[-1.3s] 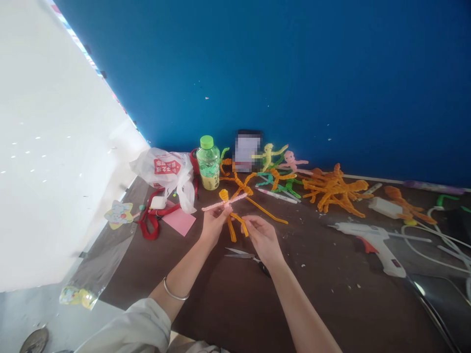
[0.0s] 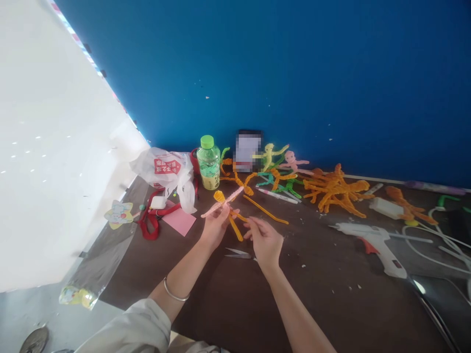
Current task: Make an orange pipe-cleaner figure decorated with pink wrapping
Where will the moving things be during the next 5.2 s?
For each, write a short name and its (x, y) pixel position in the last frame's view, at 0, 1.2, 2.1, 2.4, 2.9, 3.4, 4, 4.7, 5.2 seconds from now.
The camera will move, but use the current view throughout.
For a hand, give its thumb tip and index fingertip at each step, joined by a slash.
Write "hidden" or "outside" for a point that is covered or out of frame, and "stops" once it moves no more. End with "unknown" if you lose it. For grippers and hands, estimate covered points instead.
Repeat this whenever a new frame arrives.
right hand: (251, 219)/(249, 218) (240, 231)/(235, 241) (241, 233)/(230, 226) (241, 238)/(229, 228) (244, 228)/(237, 224) (246, 219)/(244, 221) (245, 220)/(247, 233) (249, 222)/(255, 224) (248, 227)/(246, 217)

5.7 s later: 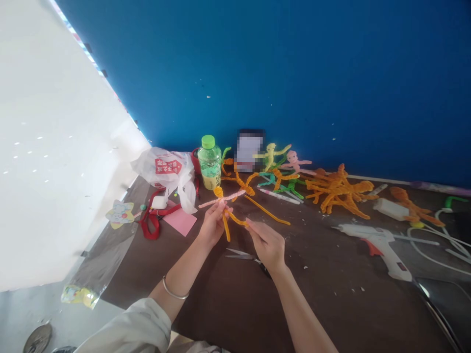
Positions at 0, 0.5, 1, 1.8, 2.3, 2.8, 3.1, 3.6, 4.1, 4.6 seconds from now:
orange pipe-cleaner figure with pink wrapping: (224, 206) (224, 204) (223, 205) (226, 206) (226, 206) (226, 207) (227, 205) (223, 202) (226, 204) (239, 215)
left hand: (224, 203)/(226, 202) (224, 203)/(225, 202) (223, 203)/(225, 203) (226, 205)/(228, 205) (228, 205)/(229, 205) (234, 210)/(229, 206) (225, 203)/(227, 203) (224, 204)/(224, 203) (227, 206)/(227, 207) (240, 223)/(240, 211)
right hand: (249, 228)/(243, 221) (247, 227)/(245, 225) (251, 218)/(250, 228) (252, 217)/(255, 229) (256, 218)/(252, 221) (257, 221)/(254, 224) (267, 208)/(261, 206) (265, 209)/(261, 211) (255, 218)/(251, 212) (253, 225)/(243, 217)

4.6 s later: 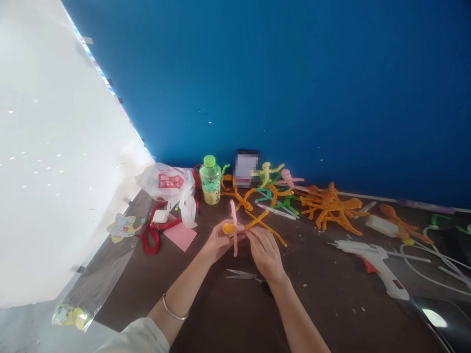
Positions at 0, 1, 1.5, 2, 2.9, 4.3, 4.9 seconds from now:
left hand: (238, 237)/(238, 226) (241, 233)/(234, 232) (239, 233)/(232, 231) (242, 237)/(235, 234) (235, 226)/(227, 228) (238, 228)/(229, 232) (241, 235)/(232, 234)
right hand: (251, 240)/(241, 232) (244, 239)/(245, 236) (243, 237)/(243, 238) (242, 245)/(241, 242) (248, 235)/(246, 235) (247, 239)/(239, 236) (244, 240)/(242, 241)

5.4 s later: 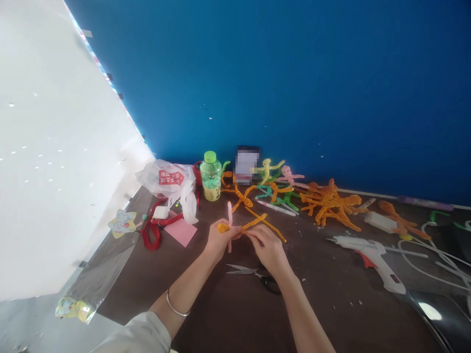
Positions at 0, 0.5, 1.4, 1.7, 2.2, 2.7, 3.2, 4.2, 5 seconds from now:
left hand: (240, 227)/(230, 229) (236, 224)/(228, 225) (236, 222)/(227, 226) (236, 222)/(226, 226) (239, 228)/(229, 228) (237, 223)/(227, 227) (236, 223)/(226, 227) (233, 219)/(224, 223) (236, 223)/(226, 225)
right hand: (250, 235)/(244, 235) (248, 228)/(244, 230) (248, 234)/(244, 233) (249, 235)/(242, 237) (244, 242)/(242, 241) (247, 233)/(248, 233) (249, 227)/(252, 225) (251, 232)/(247, 231) (239, 243)/(242, 243)

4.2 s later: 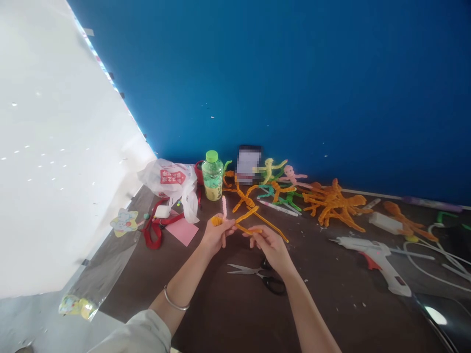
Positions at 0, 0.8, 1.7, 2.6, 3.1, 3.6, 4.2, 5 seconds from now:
right hand: (253, 232)/(248, 231) (241, 243)/(243, 243) (264, 225)/(263, 226) (251, 233)/(252, 236) (253, 230)/(253, 227) (257, 229)/(256, 226) (264, 224)/(253, 229) (253, 237)/(257, 244)

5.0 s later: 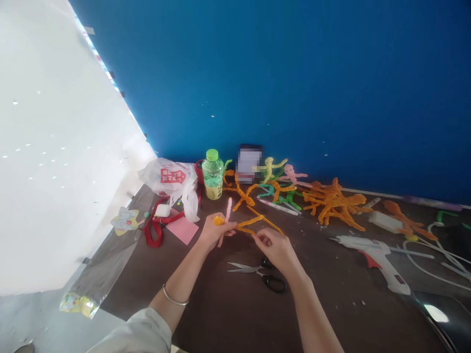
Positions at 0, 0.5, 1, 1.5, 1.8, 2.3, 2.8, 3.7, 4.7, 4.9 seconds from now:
orange pipe-cleaner figure with pink wrapping: (231, 225) (232, 224) (232, 224) (230, 223) (227, 221) (225, 225) (226, 224) (239, 217) (248, 215) (251, 214)
left hand: (237, 222)/(225, 224) (237, 224)/(226, 225) (237, 222)/(225, 223) (235, 221)/(224, 224) (232, 218)/(221, 221) (230, 224)/(222, 223) (229, 220)/(224, 223) (227, 223)/(242, 218) (243, 230)/(243, 221) (239, 232)/(239, 224)
right hand: (253, 236)/(257, 243) (256, 227)/(259, 234) (257, 223)/(256, 241) (255, 228)/(254, 235) (254, 237)/(251, 244) (259, 246)/(254, 251) (244, 259)/(244, 266) (251, 230)/(249, 231) (258, 232)/(255, 230) (257, 233)/(256, 233)

